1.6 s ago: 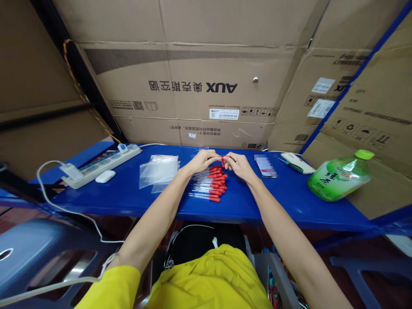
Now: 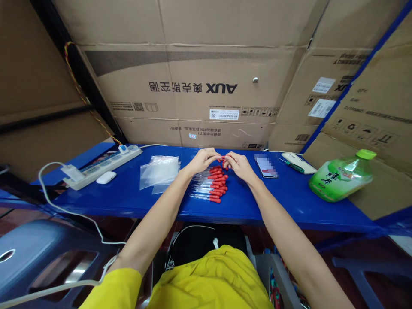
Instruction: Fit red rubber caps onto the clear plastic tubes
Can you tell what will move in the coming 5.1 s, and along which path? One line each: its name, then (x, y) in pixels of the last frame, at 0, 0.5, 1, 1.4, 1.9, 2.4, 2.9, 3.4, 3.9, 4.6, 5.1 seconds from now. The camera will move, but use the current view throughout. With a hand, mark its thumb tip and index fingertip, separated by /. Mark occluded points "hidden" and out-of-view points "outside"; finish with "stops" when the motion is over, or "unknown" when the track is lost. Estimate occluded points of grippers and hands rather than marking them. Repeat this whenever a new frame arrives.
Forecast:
clear plastic tube: (215, 157) (214, 157) (208, 162) (207, 168) hidden hidden hidden hidden hidden hidden hidden
clear plastic tube: hidden hidden hidden hidden hidden hidden hidden hidden hidden (211, 160) (214, 152)
left hand: (220, 157)/(223, 161) (221, 158)/(223, 159) (209, 152)/(210, 155) (206, 158)/(207, 158) (212, 160)/(210, 161) (206, 164)/(211, 162) (209, 161)/(209, 161) (206, 162)/(204, 158) (208, 161)/(209, 160) (215, 162)/(216, 164) (216, 153)/(217, 157)
right hand: (226, 156)/(223, 162) (225, 156)/(223, 162) (219, 161)/(218, 163) (219, 161)/(216, 166) (219, 162)/(219, 166) (225, 162)/(222, 163) (218, 160)/(212, 161) (220, 155)/(214, 161) (218, 157)/(215, 164) (227, 158)/(224, 150) (222, 154)/(225, 153)

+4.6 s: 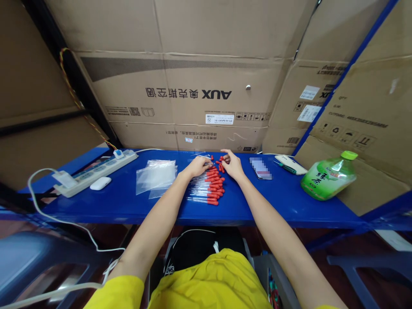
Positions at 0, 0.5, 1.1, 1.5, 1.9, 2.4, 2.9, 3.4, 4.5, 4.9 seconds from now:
clear plastic tube: (208, 164) (211, 156) (212, 156) (211, 159) stops
left hand: (212, 165)/(212, 168) (213, 157)/(214, 161) (216, 157)/(216, 162) (217, 160)/(216, 163) (216, 161)/(216, 164) (217, 162)/(217, 165) (215, 163)/(215, 165) (216, 162)/(217, 166) (215, 161)/(216, 160) (216, 161)/(218, 162)
right hand: (223, 161)/(220, 153) (218, 157)/(221, 156) (218, 157)/(218, 156) (219, 159)/(218, 158) (219, 160)/(218, 159) (220, 163)/(218, 161) stops

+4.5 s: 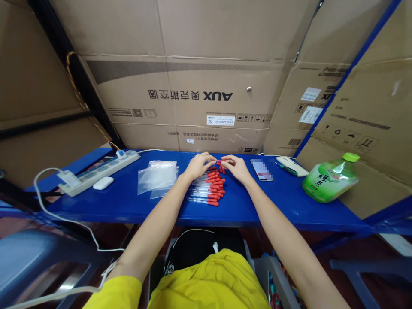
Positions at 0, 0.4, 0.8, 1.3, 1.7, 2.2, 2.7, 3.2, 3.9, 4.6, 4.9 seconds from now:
clear plastic tube: (212, 160) (211, 161) (212, 161) (211, 161) (212, 162) (211, 162) (206, 168) hidden hidden hidden hidden
left hand: (216, 162)/(217, 161) (216, 162)/(219, 163) (217, 162)/(219, 164) (218, 163)/(219, 165) (218, 163)/(220, 165) (217, 163)/(218, 165) (205, 163)/(206, 164) (205, 167)/(208, 166) (215, 164)/(218, 164) (215, 159)/(215, 161) (204, 157)/(204, 154)
right hand: (221, 163)/(221, 160) (222, 162)/(222, 161) (222, 163)/(222, 162) (221, 164)/(222, 163) (221, 164)/(221, 164) (220, 164)/(220, 163) (215, 168)/(213, 166) (224, 160)/(222, 163) (222, 161)/(221, 161) (231, 159)/(225, 156) (233, 164)/(225, 156)

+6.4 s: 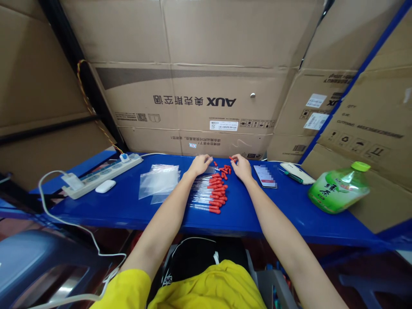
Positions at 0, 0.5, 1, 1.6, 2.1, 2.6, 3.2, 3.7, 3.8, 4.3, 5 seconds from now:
red rubber cap: (234, 159) (225, 157) (222, 158) (223, 159) (224, 159) (225, 161) (224, 160) (223, 161) stops
left hand: (213, 159)/(211, 162) (216, 154)/(216, 158) (219, 158)/(220, 162) (220, 160)/(222, 161) (221, 159)/(223, 162) (221, 162)/(223, 164) (219, 161)/(220, 162) (219, 163)/(221, 164) stops
right hand: (233, 161)/(231, 159) (223, 159)/(221, 157) (223, 159)/(221, 159) (223, 159)/(221, 160) (223, 158)/(222, 159) (222, 162)/(222, 161) (224, 161)/(223, 159) (223, 163)/(223, 161) stops

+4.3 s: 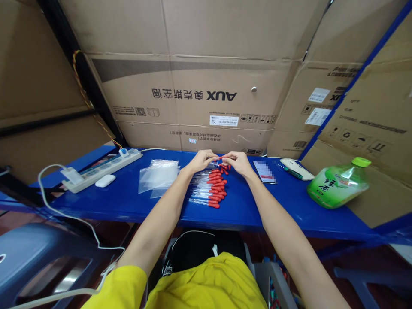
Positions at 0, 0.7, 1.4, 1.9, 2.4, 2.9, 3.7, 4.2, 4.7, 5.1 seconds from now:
clear plastic tube: (215, 157) (214, 158) (214, 157) (214, 156) (215, 156) (213, 156) (215, 156) (216, 153) (209, 152) (208, 152)
left hand: (219, 159)/(220, 160) (219, 159)/(220, 161) (218, 159)/(220, 159) (218, 158)/(219, 157) (219, 158)/(221, 157) (218, 157)/(220, 157) (216, 158)/(217, 159) (215, 153)/(215, 156) (198, 138)/(207, 148) (194, 139)/(198, 149)

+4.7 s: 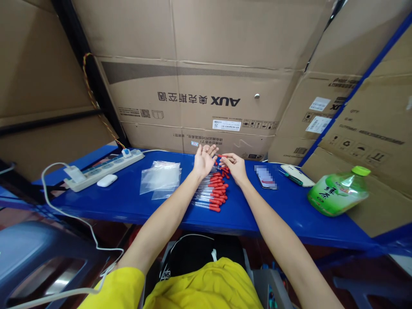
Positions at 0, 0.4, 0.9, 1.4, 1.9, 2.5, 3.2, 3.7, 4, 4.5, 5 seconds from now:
red rubber cap: (222, 157) (220, 158) (220, 157) (220, 157) (219, 157) (219, 157) (218, 157) (217, 164) (215, 174) hidden hidden
clear plastic tube: (212, 155) (210, 155) (211, 155) (211, 156) (212, 156) (212, 156) (211, 156) (206, 165) (204, 174) hidden hidden
left hand: (201, 141)/(210, 151) (197, 142)/(201, 152) (199, 141)/(202, 152) (200, 143)/(202, 153) (201, 145)/(202, 152) (201, 145)/(202, 153) (201, 145)/(202, 153) (193, 148)/(197, 152) (210, 166)/(210, 166) (211, 172)/(214, 173) (207, 172)/(209, 174)
right hand: (222, 158)/(222, 156) (217, 162)/(218, 158) (219, 159)/(219, 159) (219, 159)/(220, 159) (220, 158)/(221, 159) (219, 159)/(220, 159) (218, 159)/(218, 159) (218, 164)/(218, 164) (214, 174)/(213, 176) (224, 162)/(221, 168) (225, 167)/(227, 171)

